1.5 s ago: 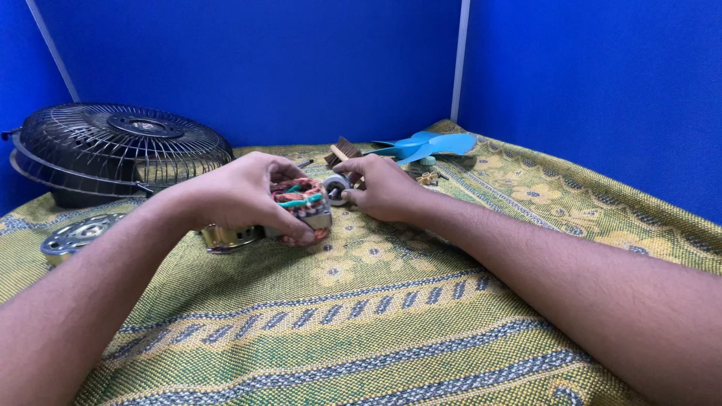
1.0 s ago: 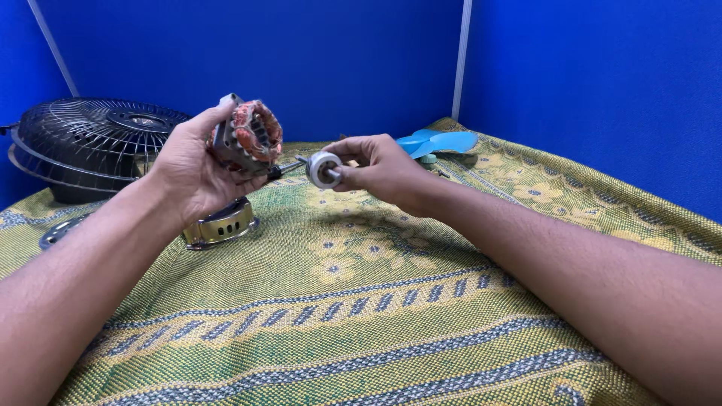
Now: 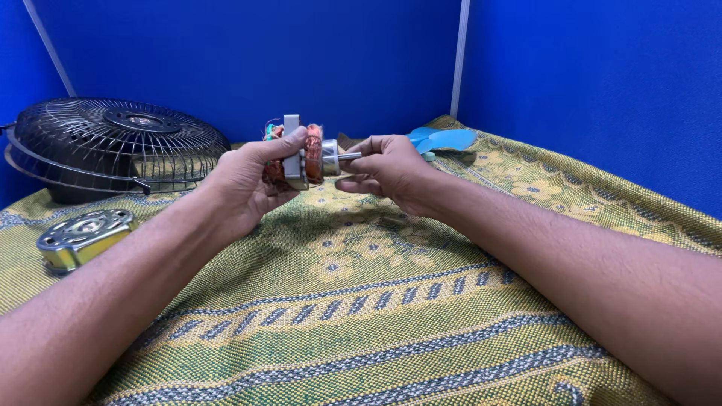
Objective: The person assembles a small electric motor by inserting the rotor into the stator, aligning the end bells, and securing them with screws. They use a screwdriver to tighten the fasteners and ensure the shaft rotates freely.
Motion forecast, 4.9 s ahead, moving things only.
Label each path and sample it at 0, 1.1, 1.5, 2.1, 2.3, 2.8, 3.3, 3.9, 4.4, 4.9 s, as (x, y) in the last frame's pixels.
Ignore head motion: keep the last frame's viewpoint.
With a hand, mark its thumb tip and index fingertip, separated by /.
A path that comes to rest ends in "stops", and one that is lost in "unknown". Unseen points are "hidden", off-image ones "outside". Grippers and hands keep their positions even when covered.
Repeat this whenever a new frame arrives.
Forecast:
stator with copper windings: (293, 155) (312, 194) (303, 194) (309, 192) (303, 197) (288, 203) (296, 202) stops
rotor with steel shaft: (329, 157) (312, 196) (319, 197) (313, 199) (294, 202) (287, 205) (293, 203) stops
brass-colored motor end bell: (219, 225) (219, 225) (219, 225) (219, 225) (219, 225) (219, 225) (217, 217) (258, 200) (256, 198) hidden
brass-colored motor end bell: (87, 239) (87, 239) (87, 239) (87, 239) (87, 239) (87, 239) (87, 239) (87, 239) (93, 243) (234, 201)
left hand: (298, 133)/(303, 148) (260, 192)/(259, 188) (317, 214)/(291, 170) (291, 212)/(308, 157) (276, 203)/(300, 154) (253, 203)/(280, 158) (221, 245)/(227, 185) (259, 192)/(252, 156) (128, 242)/(100, 209) (219, 213)/(243, 165)
right hand: (348, 169)/(346, 161) (343, 194)/(340, 193) (347, 196)/(331, 197) (323, 220)/(320, 188) (340, 209)/(320, 181) (327, 208)/(311, 201) (333, 195)/(317, 188) (345, 200)/(332, 196) (345, 204)/(332, 197) (336, 202)/(326, 196)

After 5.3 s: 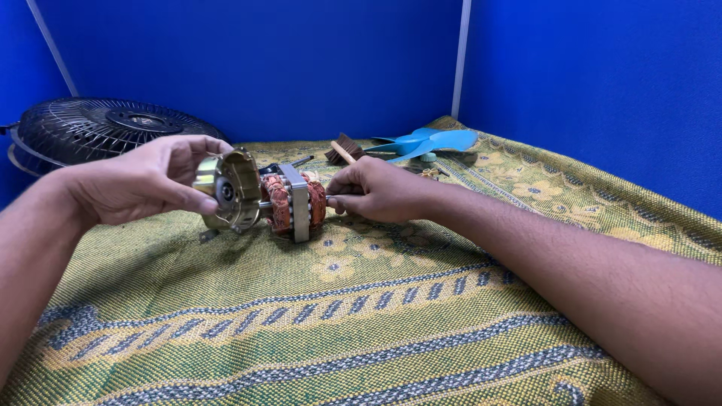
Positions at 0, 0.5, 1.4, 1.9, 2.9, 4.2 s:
stator with copper windings: (294, 203) (296, 200) (327, 197) (331, 200) (329, 200) (329, 190)
rotor with steel shaft: (294, 203) (296, 200) (327, 198) hidden hidden hidden
brass-colored motor end bell: (229, 189) (253, 195) (287, 195) (298, 196) (301, 194) (303, 184)
left hand: (214, 206)/(239, 155) (248, 219)/(256, 164) (284, 227)/(290, 160) (290, 205)/(292, 168) (310, 226)/(302, 169) (318, 194)/(316, 180)
right hand: (332, 205)/(325, 200) (326, 204)/(323, 204) (352, 197)/(343, 196) (343, 205)/(341, 213) (358, 210)/(344, 203) (335, 195)/(328, 185)

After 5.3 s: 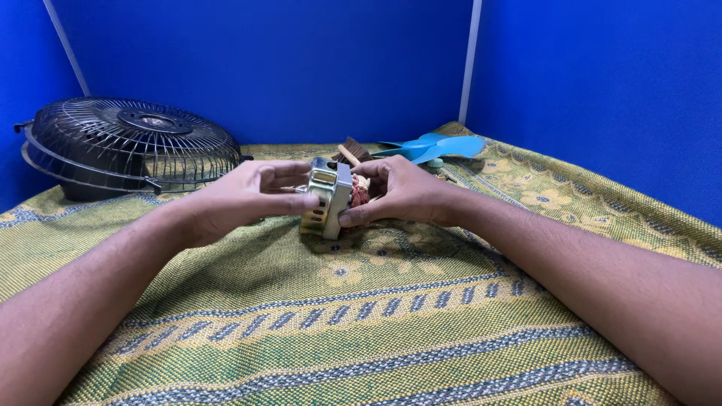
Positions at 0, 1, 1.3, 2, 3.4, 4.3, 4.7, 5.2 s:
stator with copper windings: (341, 200) (340, 202) (340, 201) (343, 200) (341, 204) (334, 196) (330, 195) (307, 182)
rotor with steel shaft: hidden (365, 210) (367, 210) (371, 208) (368, 213) (364, 201) (361, 200) (341, 177)
brass-colored motor end bell: hidden hidden (271, 190) (281, 186) (382, 146) (498, 221) (508, 244) (420, 189)
brass-colored motor end bell: (319, 196) (317, 200) (317, 198) (319, 197) (317, 196) (308, 190) (304, 188) (283, 184)
left hand: (312, 204)/(307, 167) (294, 200)/(300, 190) (282, 199)/(291, 184) (292, 207)/(264, 175) (344, 235)/(321, 154) (337, 214)/(327, 172) (335, 211)/(324, 170) (317, 188)/(304, 163)
right hand: (346, 224)/(341, 190) (378, 217)/(373, 215) (389, 219)/(382, 215) (403, 214)/(379, 209) (391, 172)/(375, 128) (392, 161)/(405, 184) (486, 230)/(481, 225) (415, 165)/(423, 160)

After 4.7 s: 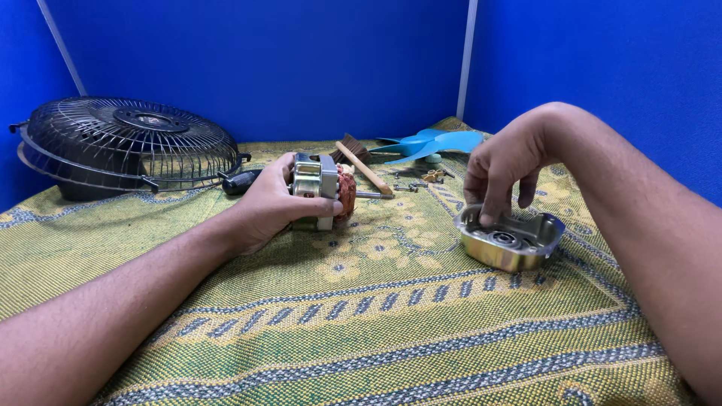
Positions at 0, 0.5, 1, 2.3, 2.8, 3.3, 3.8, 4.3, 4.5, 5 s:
stator with copper windings: (332, 191) (309, 178) (307, 178) (322, 161) (321, 160) (326, 174) (327, 182) (321, 184) (323, 186) (316, 187)
rotor with steel shaft: (362, 195) (343, 172) (341, 170) (362, 160) (360, 159) (382, 176) hidden hidden hidden hidden
brass-colored motor end bell: (510, 238) (422, 184) (393, 182) (383, 159) (379, 159) (357, 178) (351, 187) (345, 182) (347, 184) (340, 184)
brass-colored motor end bell: (306, 184) (284, 180) (283, 180) (293, 157) (293, 156) (301, 173) (302, 181) (298, 187) (300, 187) (292, 188)
left hand: (336, 207)/(325, 166) (318, 184)/(305, 160) (316, 180)/(308, 162) (334, 189)/(304, 127) (332, 186)/(301, 123) (336, 193)/(319, 144) (334, 196)/(331, 156) (328, 187)/(338, 167) (330, 186)/(340, 171) (325, 191)/(336, 168)
right hand: (488, 225)/(483, 219) (416, 160)/(424, 155) (415, 210)/(378, 153) (407, 149)/(379, 168) (403, 129)/(374, 156) (369, 151)/(349, 183) (362, 163)/(355, 198) (353, 175)/(338, 175) (352, 169)/(342, 186) (352, 156)/(343, 196)

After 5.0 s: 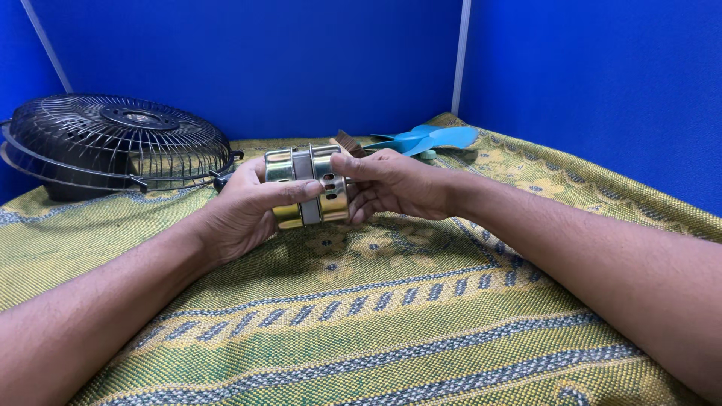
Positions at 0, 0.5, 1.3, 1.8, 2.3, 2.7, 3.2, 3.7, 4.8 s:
stator with copper windings: (307, 186) (315, 189) (318, 191) (316, 190) (315, 191) (328, 189) (346, 185) (315, 177) (315, 176)
rotor with steel shaft: hidden (366, 181) (362, 183) (360, 181) (359, 180) (282, 189) (300, 185) (361, 183) (332, 201)
brass-colored motor end bell: (331, 183) (340, 188) (341, 186) (337, 186) (336, 186) (349, 184) (365, 181) (338, 180) (328, 189)
brass-colored motor end bell: (282, 187) (291, 187) (295, 190) (294, 190) (293, 192) (305, 190) (321, 184) (299, 172) (291, 172)
left hand: (315, 190)/(326, 167) (317, 224)/(312, 157) (319, 208)/(313, 178) (317, 206)/(313, 175) (310, 215)/(316, 172) (321, 207)/(311, 170) (324, 198)/(314, 152) (314, 185)/(300, 161) (321, 216)/(316, 185)
right hand: (342, 154)/(334, 195) (348, 140)/(341, 192) (344, 205)/(337, 159) (338, 204)/(334, 172) (327, 219)/(319, 165) (339, 210)/(323, 176) (347, 203)/(334, 175) (355, 176)/(341, 167) (338, 186)/(343, 153)

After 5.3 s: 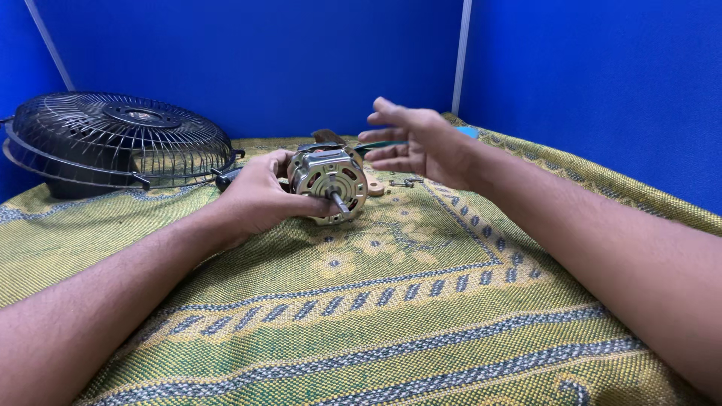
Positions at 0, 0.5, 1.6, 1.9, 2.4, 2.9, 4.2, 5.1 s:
small metal screw: (396, 184) (396, 184) (393, 184) (391, 185) (372, 143) (328, 145) (313, 142) (319, 148)
left hand: (327, 213)/(314, 173) (325, 213)/(299, 164) (200, 136)/(204, 107) (229, 190)/(232, 181) (235, 154)/(243, 136) (321, 158)/(321, 150) (306, 150)/(308, 141) (307, 152)/(307, 139)
right hand: (380, 108)/(372, 125) (412, 172)/(411, 168) (400, 187)/(397, 184) (399, 189)/(398, 187) (385, 140)/(375, 143) (347, 140)/(337, 137) (332, 143)/(325, 146) (332, 151)/(328, 155)

